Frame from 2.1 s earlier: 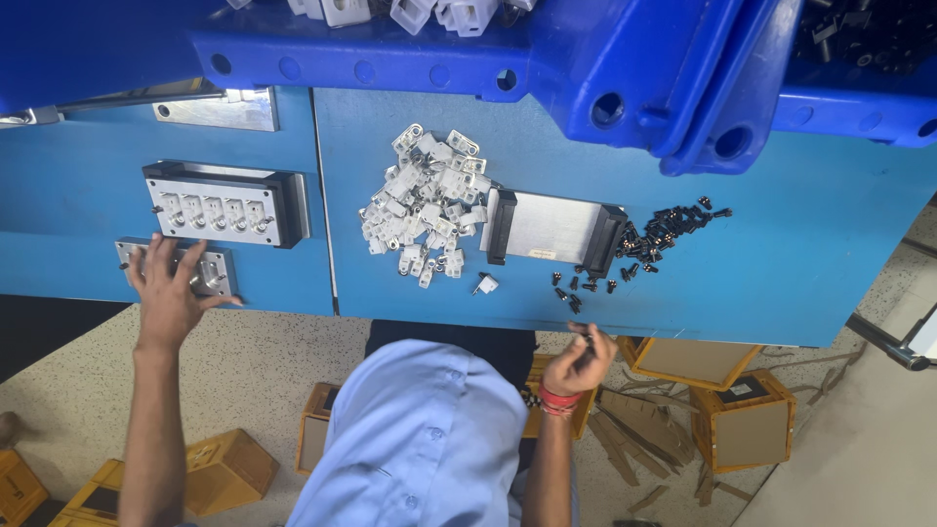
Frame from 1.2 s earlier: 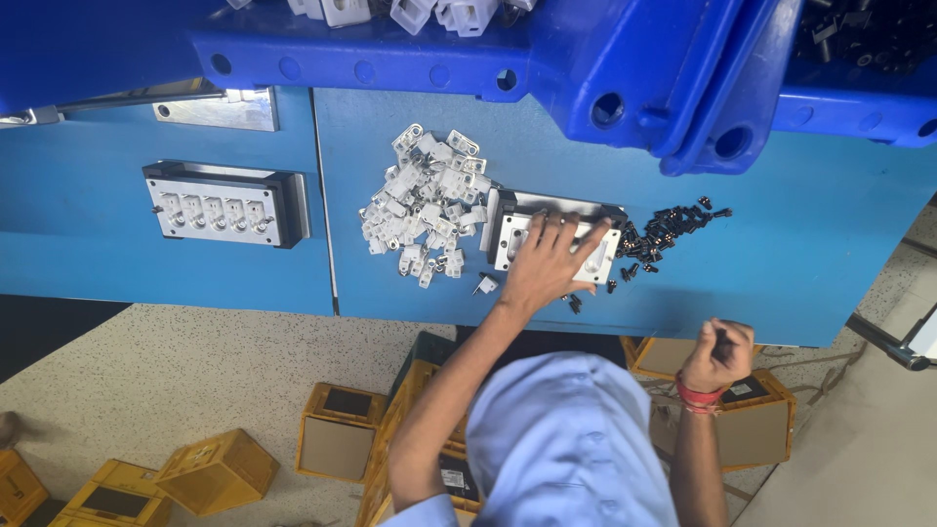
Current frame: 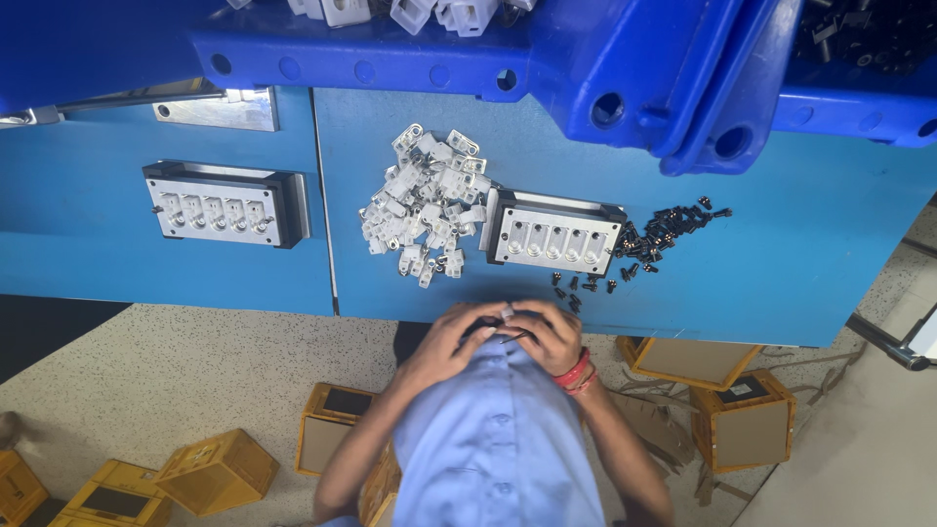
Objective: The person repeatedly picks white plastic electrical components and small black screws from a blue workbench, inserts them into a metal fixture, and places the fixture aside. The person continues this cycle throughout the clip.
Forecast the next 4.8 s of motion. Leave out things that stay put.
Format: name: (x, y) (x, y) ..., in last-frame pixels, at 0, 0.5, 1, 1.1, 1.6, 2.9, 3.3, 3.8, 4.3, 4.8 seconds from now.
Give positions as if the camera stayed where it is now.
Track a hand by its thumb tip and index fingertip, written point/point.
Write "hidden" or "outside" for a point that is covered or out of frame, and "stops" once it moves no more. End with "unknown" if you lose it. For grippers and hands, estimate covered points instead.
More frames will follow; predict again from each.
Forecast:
white plastic component: (507, 312) (602, 268) (596, 245) stops
white plastic component: hidden hidden (464, 271) (467, 299) (502, 309) (510, 326) (502, 317) (576, 258) (577, 244) (577, 244)
white plastic component: hidden hidden hidden hidden hidden hidden hidden hidden (472, 304) (515, 332)
thin black screwdriver: (637, 304) (621, 293) (615, 299) (591, 308) hidden (543, 360) (547, 370) hidden hidden hidden
small black screw: (556, 278) (556, 278) (556, 278) (556, 278) (529, 310) hidden hidden hidden hidden hidden
small black screw: (561, 294) (561, 294) (561, 294) (561, 294) (561, 294) (561, 294) (561, 294) (561, 294) (562, 295) (525, 332)
left hand: (493, 330)/(501, 299) (470, 257)/(463, 233) (459, 276)/(455, 261) (457, 295)/(462, 279) (507, 320)/(511, 294) (515, 333)/(519, 310) (504, 325)/(515, 300) (461, 289)/(455, 270) (478, 307)/(465, 306) (516, 339)/(520, 316)
right hand: (505, 331)/(512, 319) (592, 276)/(610, 269) (590, 281)/(600, 267) (574, 292)/(581, 277) (533, 317)/(541, 315) (553, 384)/(544, 370) (524, 354)/(521, 342) (557, 272)/(580, 249) (556, 307)/(568, 289) (521, 349)/(535, 331)

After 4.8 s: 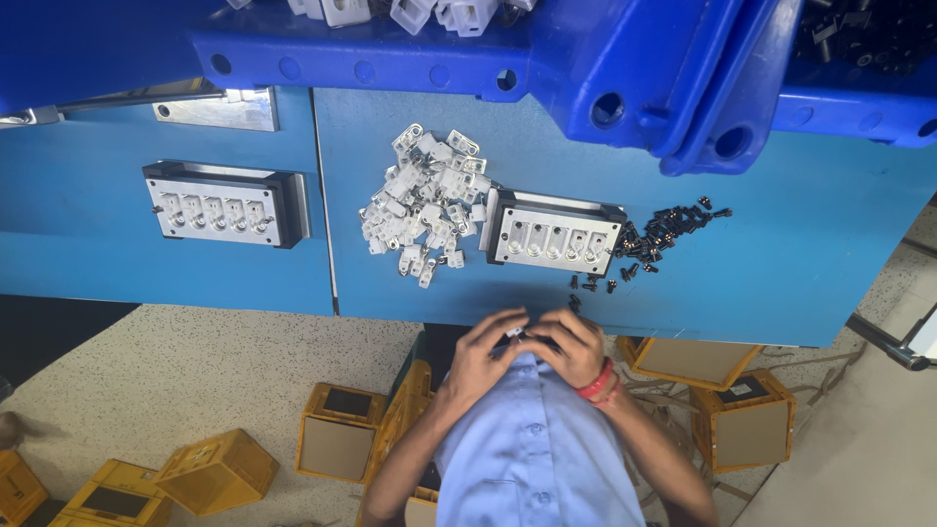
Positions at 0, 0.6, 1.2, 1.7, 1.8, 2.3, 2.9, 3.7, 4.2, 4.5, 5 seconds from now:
white plastic component: (515, 332) (489, 322) (557, 333) (558, 240) stops
white plastic component: hidden hidden hidden (455, 258) (459, 257) (492, 293) (535, 303) (464, 316) (485, 319) (494, 309) (540, 236)
thin black screwdriver: hidden (525, 384) (576, 345) (602, 286) (610, 307) hidden hidden hidden (519, 368) hidden hidden
small black screw: (574, 283) (574, 283) (574, 283) (574, 283) (574, 283) (561, 302) (551, 326) hidden hidden hidden hidden
left hand: (517, 339)/(521, 316) (494, 329)/(503, 306) (543, 376)/(529, 314) (455, 269)/(446, 255) (459, 268)/(450, 253) (496, 298)/(494, 287) (533, 305)/(543, 284) (474, 321)/(476, 301) (491, 334)/(497, 310) (513, 339)/(506, 298) (445, 272)/(456, 251)
right hand: (522, 349)/(535, 330) (520, 389)/(515, 375) (546, 343)/(564, 314) (572, 279)/(591, 258) (584, 295)/(597, 278) (557, 308)/(566, 296) (562, 330)/(562, 318) (513, 363)/(501, 349) (507, 364)/(499, 351) (527, 350)/(521, 329) (524, 255)/(544, 224)

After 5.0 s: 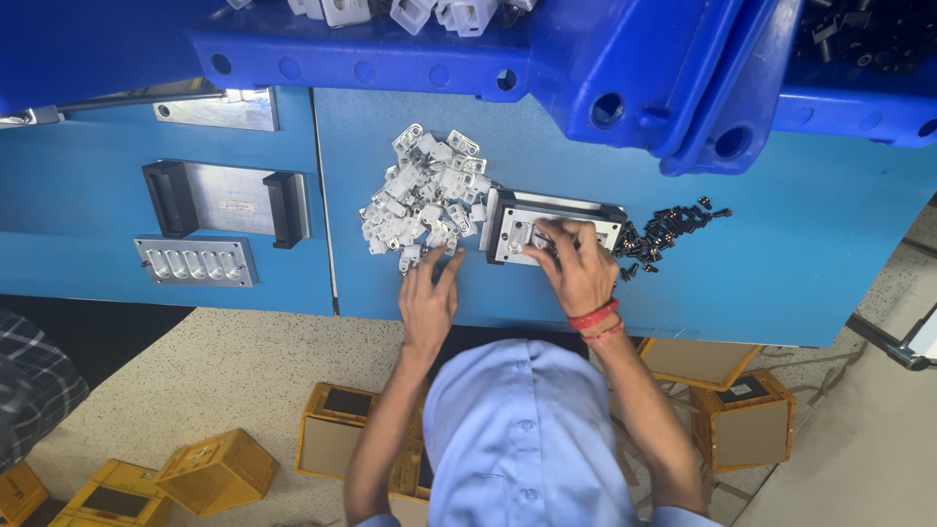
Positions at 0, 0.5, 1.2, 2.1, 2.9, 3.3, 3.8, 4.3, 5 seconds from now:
white plastic component: hidden (483, 298) (513, 329) (516, 249) (519, 237) stops
small black screw: (575, 305) (577, 307) (526, 329) hidden hidden hidden hidden hidden hidden
left hand: (446, 273)/(456, 252) (482, 308)/(475, 300) (517, 335)/(522, 311) (521, 269)/(515, 240) (504, 317)/(504, 306) (473, 323)/(474, 313) (397, 322)/(402, 310) (383, 300)/(384, 294) (378, 293)/(379, 289)
right hand: (525, 257)/(545, 225) (577, 318)/(593, 305) (533, 336)/(534, 322) (548, 361)/(550, 355) (579, 321)/(576, 297) (540, 273)/(553, 202) (540, 265)/(556, 203) (535, 270)/(550, 203) (538, 281)/(552, 201)

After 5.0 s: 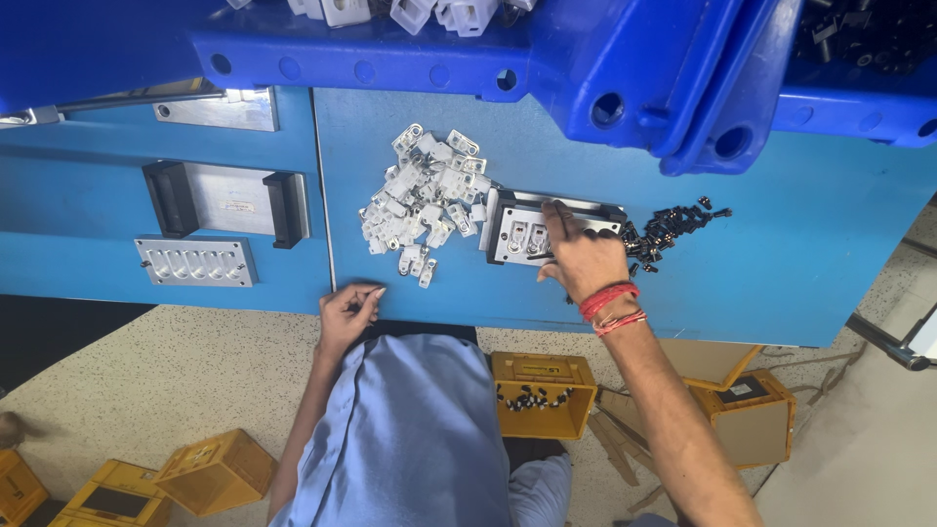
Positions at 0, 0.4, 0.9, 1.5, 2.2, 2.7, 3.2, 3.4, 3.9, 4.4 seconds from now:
five-slot metal fixture plate: (558, 240) (558, 242) (242, 255) (213, 210) stops
five-slot metal fixture plate: (195, 262) (195, 262) (195, 262) (195, 262) (209, 282) (503, 321) (556, 246) stops
white plastic component: (539, 239) (537, 239) hidden hidden (192, 213) stops
white plastic component: (518, 237) (518, 238) (202, 249) (188, 232) (170, 211) stops
thin black screwdriver: (553, 255) (553, 255) hidden hidden hidden hidden (551, 239) (551, 237) (488, 155) (458, 196)
left hand: (379, 294)/(379, 289) (375, 289)/(375, 284) (368, 294)/(357, 285) (367, 289)/(361, 291) (364, 291)/(359, 293) (366, 288)/(363, 290) (366, 285)/(365, 286) (363, 283)/(362, 286) (351, 279)/(355, 283) (353, 283)/(358, 287)
right hand: (539, 281)/(553, 201) (538, 276)/(553, 202) (255, 251)/(250, 233) (194, 204)/(172, 178) (209, 290)/(198, 267) (490, 366)/(494, 283) (539, 282)/(539, 211) (535, 279)/(534, 204) (502, 163)/(484, 145) (484, 202)/(457, 171)

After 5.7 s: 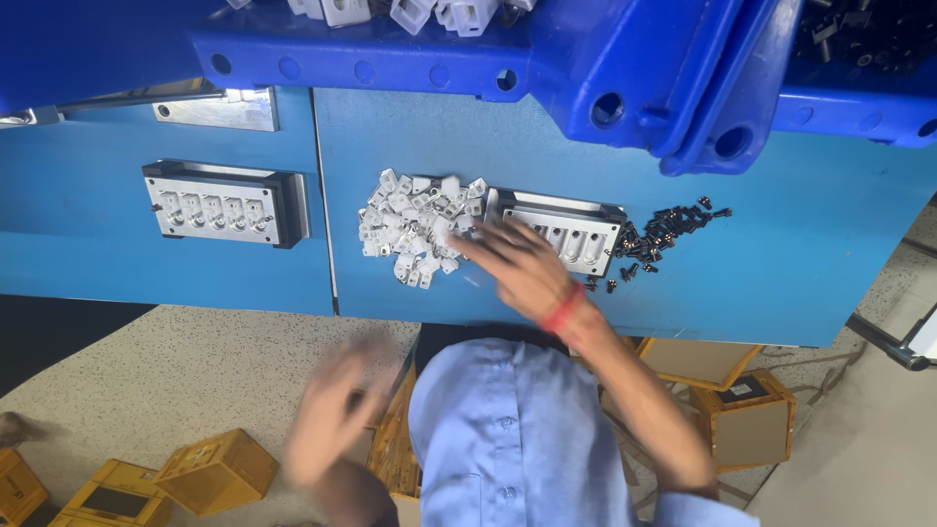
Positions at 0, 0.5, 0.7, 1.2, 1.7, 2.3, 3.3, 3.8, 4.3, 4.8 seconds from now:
white plastic component: hidden hidden (478, 234) (481, 318) (483, 329) (487, 320) (595, 248) stops
white plastic component: hidden hidden hidden hidden hidden hidden (455, 267) (494, 312) (480, 324) (481, 323)
thin black screwdriver: hidden (595, 337) hidden hidden hidden hidden (606, 302) (580, 323) (552, 346) (519, 372)
small black screw: (571, 298) (571, 298) (571, 297) (509, 339) hidden hidden hidden hidden hidden hidden
small black screw: hidden hidden hidden hidden hidden hidden (599, 291) (550, 310) hidden hidden
left hand: (384, 407)/(370, 355) (468, 277)/(462, 253) (480, 260)/(482, 241) (484, 328)/(487, 306) (485, 336)/(495, 312) (504, 347)/(504, 309) (451, 285)/(457, 271) (497, 319)/(496, 301) (486, 331)/(489, 310) (488, 334)/(494, 309)
right hand: (512, 264)/(467, 236) (585, 335)/(585, 311) (565, 315)/(578, 297) (524, 346)/(517, 334) (531, 347)/(523, 337) (509, 371)/(509, 351) (581, 283)/(602, 278) (548, 322)/(554, 310) (519, 328)/(515, 316) (509, 363)/(498, 347)

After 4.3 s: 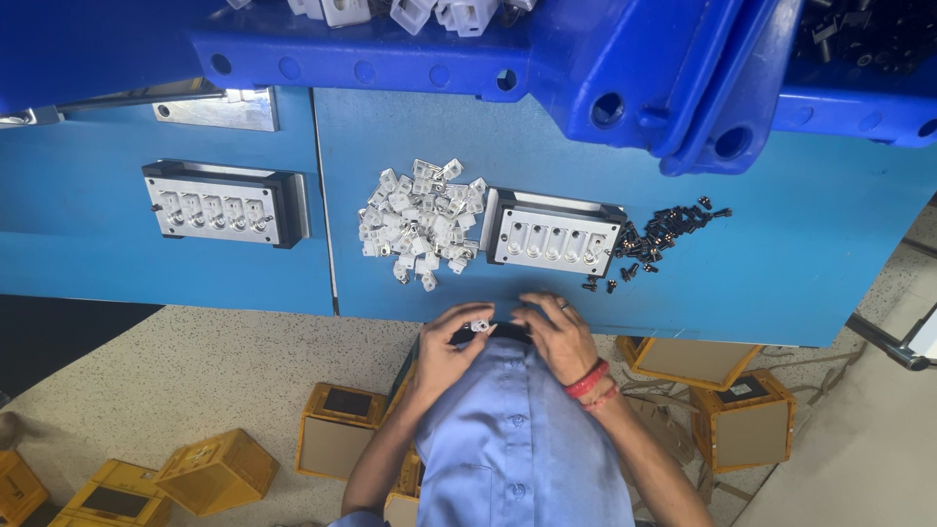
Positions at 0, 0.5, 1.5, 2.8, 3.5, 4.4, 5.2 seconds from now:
white plastic component: (480, 325) (481, 323) (576, 245) stops
white plastic component: hidden (459, 263) (475, 296) (522, 333) (503, 320) (557, 242) (557, 242)
white plastic component: hidden hidden hidden hidden hidden (462, 288) (512, 313)
thin black screwdriver: (552, 346) (519, 373) (617, 303) (544, 323) (535, 371) (603, 282) (540, 335)
small black screw: (589, 285) (589, 285) (591, 284) (528, 334) hidden hidden hidden
small black screw: hidden hidden hidden (592, 277) (592, 277) (590, 272) (518, 326)
left hand: (486, 332)/(489, 311) (488, 334)/(494, 309) (476, 302)/(470, 286) (506, 346)/(521, 324) (508, 329)/(518, 302) (458, 289)/(450, 276) (505, 310)/(515, 296)
right hand: (519, 329)/(515, 317) (509, 364)/(498, 348) (592, 287)/(605, 275) (505, 344)/(535, 332) (526, 358)/(519, 347) (579, 275)/(594, 258) (514, 339)/(529, 321)

